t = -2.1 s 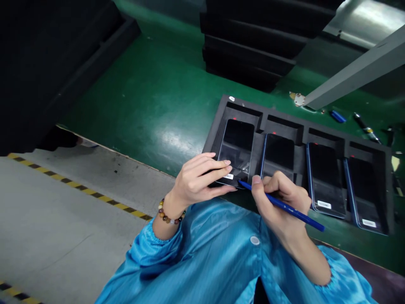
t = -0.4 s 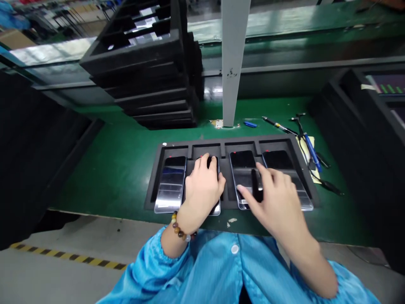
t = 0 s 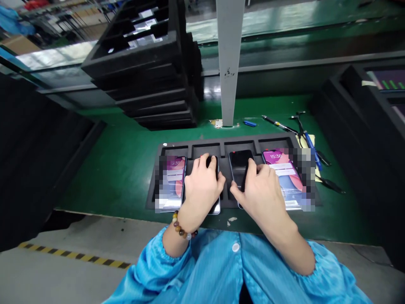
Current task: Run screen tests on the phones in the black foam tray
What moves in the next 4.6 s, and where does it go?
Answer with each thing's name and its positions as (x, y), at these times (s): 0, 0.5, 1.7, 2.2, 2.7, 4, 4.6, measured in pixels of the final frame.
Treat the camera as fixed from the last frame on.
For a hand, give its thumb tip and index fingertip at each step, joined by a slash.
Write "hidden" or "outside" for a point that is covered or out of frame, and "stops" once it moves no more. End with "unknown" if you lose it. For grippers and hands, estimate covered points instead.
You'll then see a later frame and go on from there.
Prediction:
black foam tray with four phones: (226, 173) (226, 173) (226, 173) (224, 175) (221, 166) stops
left hand: (217, 171)/(216, 158) (200, 191)/(205, 176) (199, 197)/(205, 184) unknown
right hand: (237, 179)/(251, 160) (232, 183)/(246, 160) (296, 181)/(280, 174) (304, 170)/(286, 149) (315, 166)/(289, 150) (252, 189)/(238, 174) (325, 196)/(298, 182)

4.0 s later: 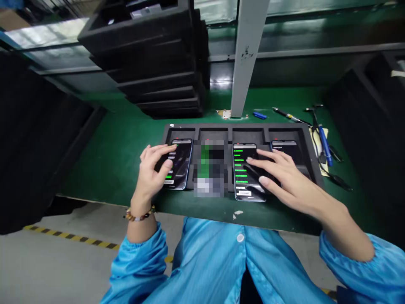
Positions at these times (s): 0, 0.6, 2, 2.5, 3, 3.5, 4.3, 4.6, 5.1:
left hand: (172, 160)/(177, 150) (156, 172)/(174, 164) (174, 180)/(163, 152) (178, 179)/(166, 151) (175, 159)/(176, 146) (171, 156)/(175, 147) (236, 151)/(241, 145) (236, 154)/(240, 148) (229, 177)/(241, 167)
right hand: (265, 183)/(250, 168) (344, 195)/(315, 179) (246, 200)/(226, 183) (281, 179)/(262, 165) (285, 191)/(267, 179) (311, 169)/(291, 159) (291, 146)/(276, 139) (290, 148)/(275, 141) (296, 173)/(280, 159)

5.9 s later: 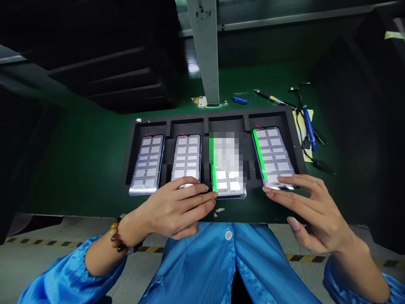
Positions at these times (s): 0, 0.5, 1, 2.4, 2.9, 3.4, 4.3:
left hand: (202, 213)/(215, 207) (218, 212)/(232, 204) (224, 208)/(241, 203) (221, 204)/(242, 200) (228, 201)/(250, 191) (221, 178)/(243, 162) (216, 148)/(236, 131)
right hand: (286, 216)/(271, 194) (311, 212)/(296, 190) (300, 213)/(284, 190) (326, 207)/(308, 185) (324, 200)/(307, 178) (314, 176)/(297, 156) (288, 142)/(277, 127)

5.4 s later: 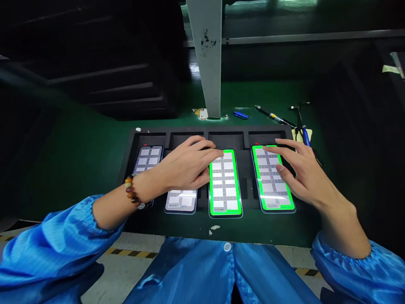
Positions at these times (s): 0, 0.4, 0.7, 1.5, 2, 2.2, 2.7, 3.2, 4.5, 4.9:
left hand: (208, 168)/(221, 157) (208, 185)/(224, 171) (206, 204)/(228, 189) (199, 222)/(224, 206) (216, 219)/(238, 207) (204, 214)/(226, 199) (214, 208)/(233, 195) (196, 198)/(216, 184) (198, 181)/(213, 166) (220, 179)/(235, 166)
right hand: (275, 167)/(264, 148) (281, 188)/(269, 169) (287, 209)/(274, 188) (297, 224)/(281, 202) (310, 219)/(290, 199) (299, 215)/(282, 196) (304, 207)/(285, 187) (277, 193)/(261, 176) (271, 170)/(257, 158) (301, 169)/(283, 157)

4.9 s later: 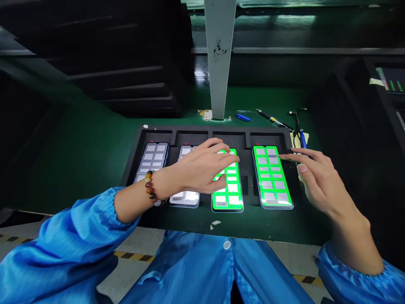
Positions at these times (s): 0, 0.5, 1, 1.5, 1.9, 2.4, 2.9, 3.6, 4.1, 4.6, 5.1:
left hand: (224, 174)/(238, 163) (126, 148)/(134, 137) (151, 162)/(160, 150) (148, 187)/(156, 172) (143, 214)/(151, 196) (141, 205)/(153, 194) (140, 223)/(152, 210) (156, 216)/(174, 204) (161, 186)/(177, 174) (166, 165)/(178, 151) (149, 159)/(160, 151)
right hand: (299, 167)/(282, 157) (264, 167)/(250, 152) (200, 158)/(193, 150) (199, 186)/(186, 174) (200, 210)/(183, 197) (202, 231)/(180, 218) (210, 226)/(187, 214) (233, 222)/(213, 205) (230, 187)/(211, 174) (225, 159)/(213, 149) (200, 160)/(192, 152)

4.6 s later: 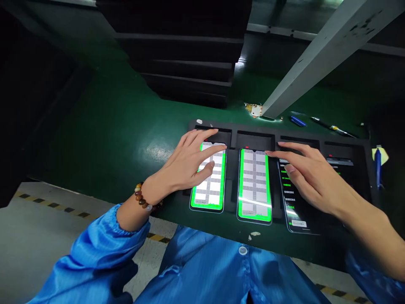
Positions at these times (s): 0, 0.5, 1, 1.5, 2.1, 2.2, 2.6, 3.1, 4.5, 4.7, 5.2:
left hand: (212, 162)/(226, 148) (194, 153)/(203, 144) (196, 152)/(204, 146) (204, 166)/(215, 155) (196, 211)/(211, 202) (196, 215)/(211, 206) (191, 204)/(202, 197) (189, 195)/(200, 184) (185, 192)/(196, 182) (199, 193)/(210, 184) (193, 182)/(201, 171)
right hand: (286, 168)/(267, 153) (258, 165)/(243, 152) (277, 165)/(262, 154) (270, 182)/(254, 169) (277, 236)/(254, 218) (279, 240)/(255, 223) (266, 228)/(246, 211) (272, 218)/(255, 197) (264, 213)/(242, 194) (288, 215)/(267, 196) (264, 200)/(246, 183)

